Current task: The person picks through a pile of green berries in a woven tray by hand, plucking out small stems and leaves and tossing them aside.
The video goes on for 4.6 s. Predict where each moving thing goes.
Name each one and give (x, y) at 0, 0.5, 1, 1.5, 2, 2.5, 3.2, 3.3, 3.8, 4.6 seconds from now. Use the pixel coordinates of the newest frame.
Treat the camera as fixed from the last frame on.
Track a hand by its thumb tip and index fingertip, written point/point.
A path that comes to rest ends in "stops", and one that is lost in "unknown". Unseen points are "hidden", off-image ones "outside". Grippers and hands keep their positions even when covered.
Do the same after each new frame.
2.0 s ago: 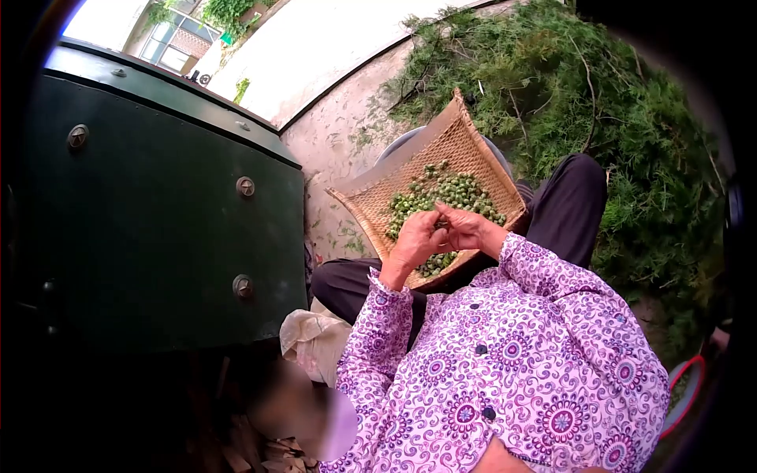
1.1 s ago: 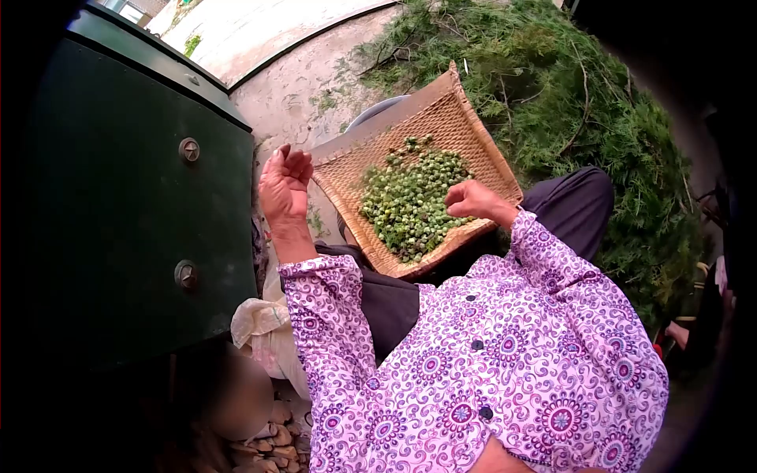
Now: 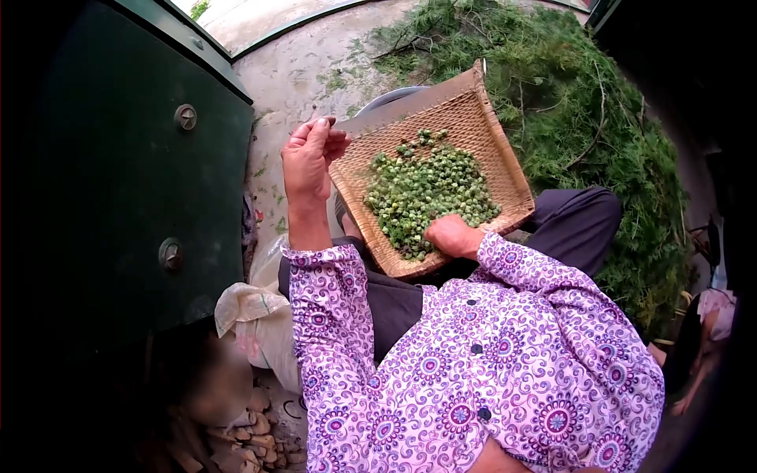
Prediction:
small brown plant scrap: (330, 121) (336, 123) (328, 128) (331, 131) (338, 135) hidden hidden hidden hidden hidden
left hand: (321, 120)/(330, 122) (326, 124)/(336, 124) (319, 130)/(330, 128) (323, 133)/(332, 132) (329, 135)/(339, 134) (336, 133)/(344, 135) (367, 145)/(372, 146) (382, 154)/(385, 158) (386, 159)/(388, 163) (444, 203)/(449, 185)
right hand: (438, 240)/(438, 240) (445, 223)/(443, 219) (438, 213)/(428, 206) (395, 238)/(396, 235) (430, 202)/(430, 200) (433, 193)/(432, 194) (443, 195)/(447, 193) (445, 192)/(450, 191) (427, 202)/(427, 200) (451, 193)/(451, 198)

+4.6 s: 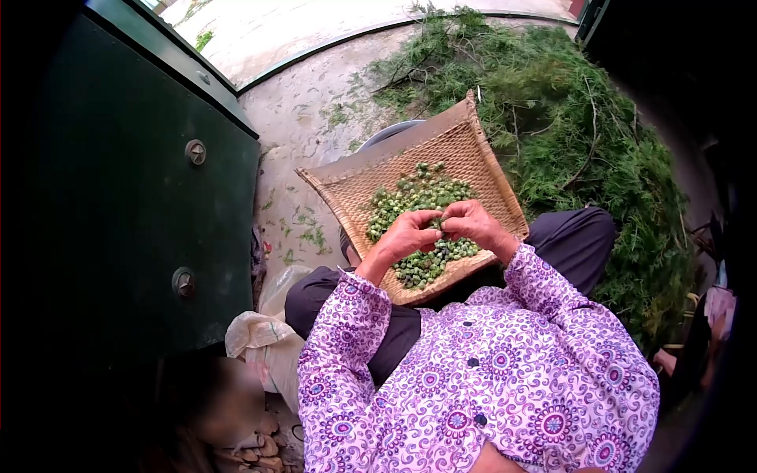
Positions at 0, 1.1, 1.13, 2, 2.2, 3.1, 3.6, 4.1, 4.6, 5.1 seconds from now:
left hand: (440, 233)/(444, 215) (405, 235)/(401, 220) (405, 235)/(401, 220) (392, 211)/(382, 205) (403, 214)/(395, 202) (424, 225)/(422, 222) (407, 208)/(407, 208) (405, 204)/(404, 203) stops
right hand: (446, 223)/(446, 227) (453, 223)/(451, 222) (454, 223)/(453, 221) (457, 201)/(456, 197) (455, 202)/(455, 200) (459, 216)/(457, 214) (461, 210)/(459, 211) (423, 270)/(413, 264) (467, 210)/(461, 206) (427, 261)/(420, 258)

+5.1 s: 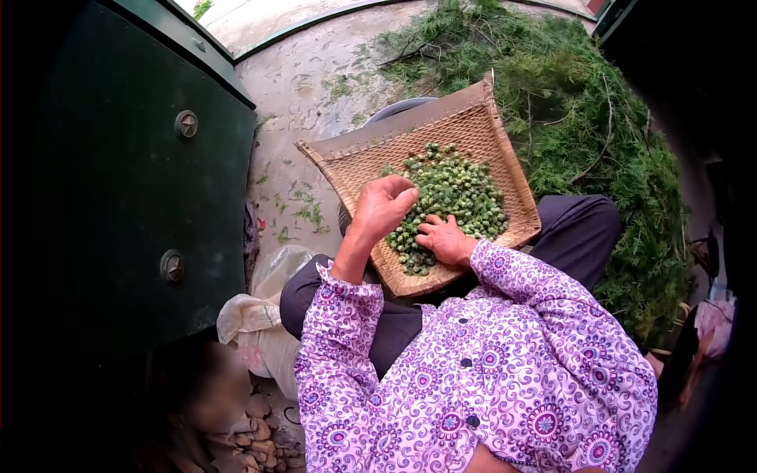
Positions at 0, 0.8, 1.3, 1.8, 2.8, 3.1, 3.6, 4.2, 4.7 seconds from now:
right hand: (431, 248)/(424, 244) (474, 202)/(469, 199) (464, 186)/(459, 179) (462, 192)/(460, 189) (456, 213)/(452, 214) (446, 230)/(448, 231) (458, 226)/(457, 226) (454, 227)/(448, 222) (479, 210)/(486, 207)

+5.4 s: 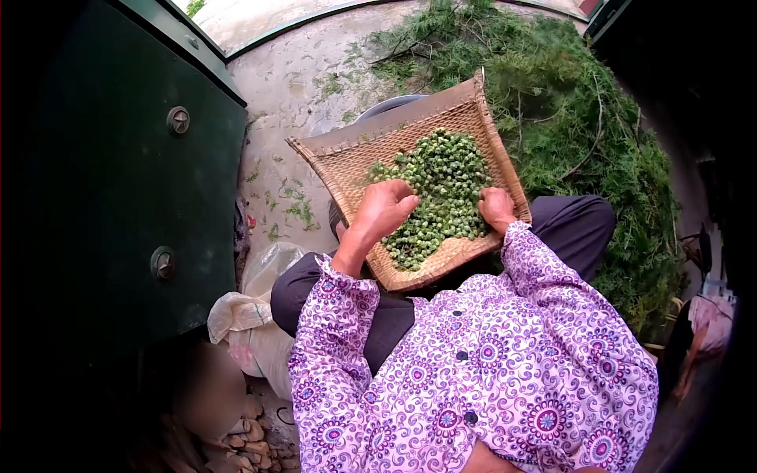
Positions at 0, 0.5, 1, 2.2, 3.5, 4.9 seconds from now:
left hand: (415, 199)/(410, 194) (427, 208)/(422, 200) (458, 220)/(457, 223) (465, 248)/(461, 242) (369, 166)/(364, 164) (415, 221)/(412, 213)
right hand: (480, 203)/(486, 201) (479, 191)/(481, 192) (473, 208)/(472, 208) (572, 153)/(575, 149) (526, 115)/(532, 111) (525, 124)/(527, 121)

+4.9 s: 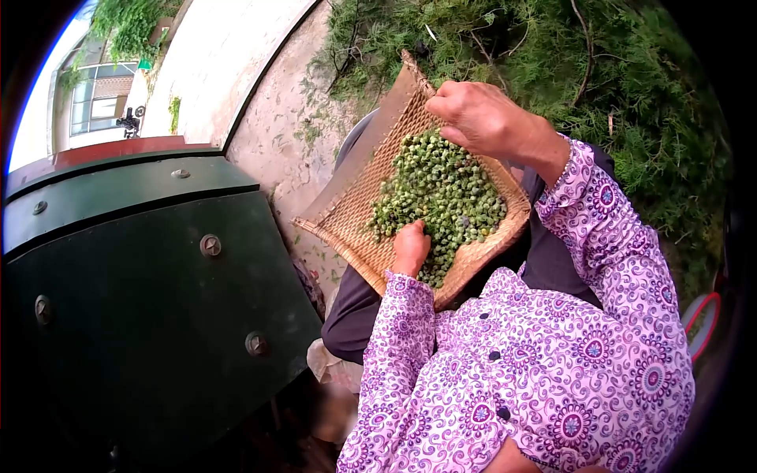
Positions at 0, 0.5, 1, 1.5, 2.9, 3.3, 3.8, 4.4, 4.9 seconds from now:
left hand: (426, 236)/(422, 229) (417, 241)/(414, 241) (440, 221)/(440, 219) (416, 226)/(414, 227) (419, 236)/(417, 227) (427, 241)/(424, 236) (428, 221)/(427, 221) (429, 220)/(427, 218) (435, 222)/(430, 215)
right hand: (447, 125)/(449, 117) (448, 129)/(455, 122) (439, 223)/(435, 210) (444, 219)/(429, 207) (450, 161)/(449, 153) (450, 164)/(450, 161) (453, 164)/(456, 165) stops

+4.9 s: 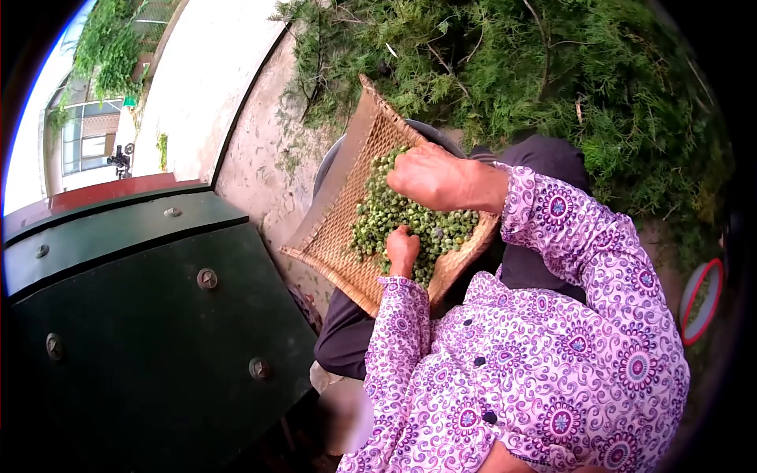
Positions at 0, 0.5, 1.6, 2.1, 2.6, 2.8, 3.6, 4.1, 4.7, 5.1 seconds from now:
small bunch of stems and leaves: hidden hidden hidden hidden (396, 235) (401, 232) (434, 105) (389, 135) (387, 153) (384, 164)
left hand: (414, 236)/(408, 229) (411, 245)/(412, 251) (396, 243)/(400, 241) (393, 235)/(401, 235) (369, 232)/(408, 226) (373, 242)/(406, 234) (392, 263)/(391, 259) (427, 247)/(427, 244) (386, 263)/(385, 255) (409, 255)/(402, 254)
right hand: (414, 184)/(414, 185) (419, 200)/(417, 194) (395, 245)/(400, 238) (401, 255)/(395, 231) (407, 238)/(404, 230) (406, 226)/(396, 224) (432, 90)/(425, 96) (390, 122)/(389, 133) (387, 139)/(388, 151) (381, 151)/(382, 162)

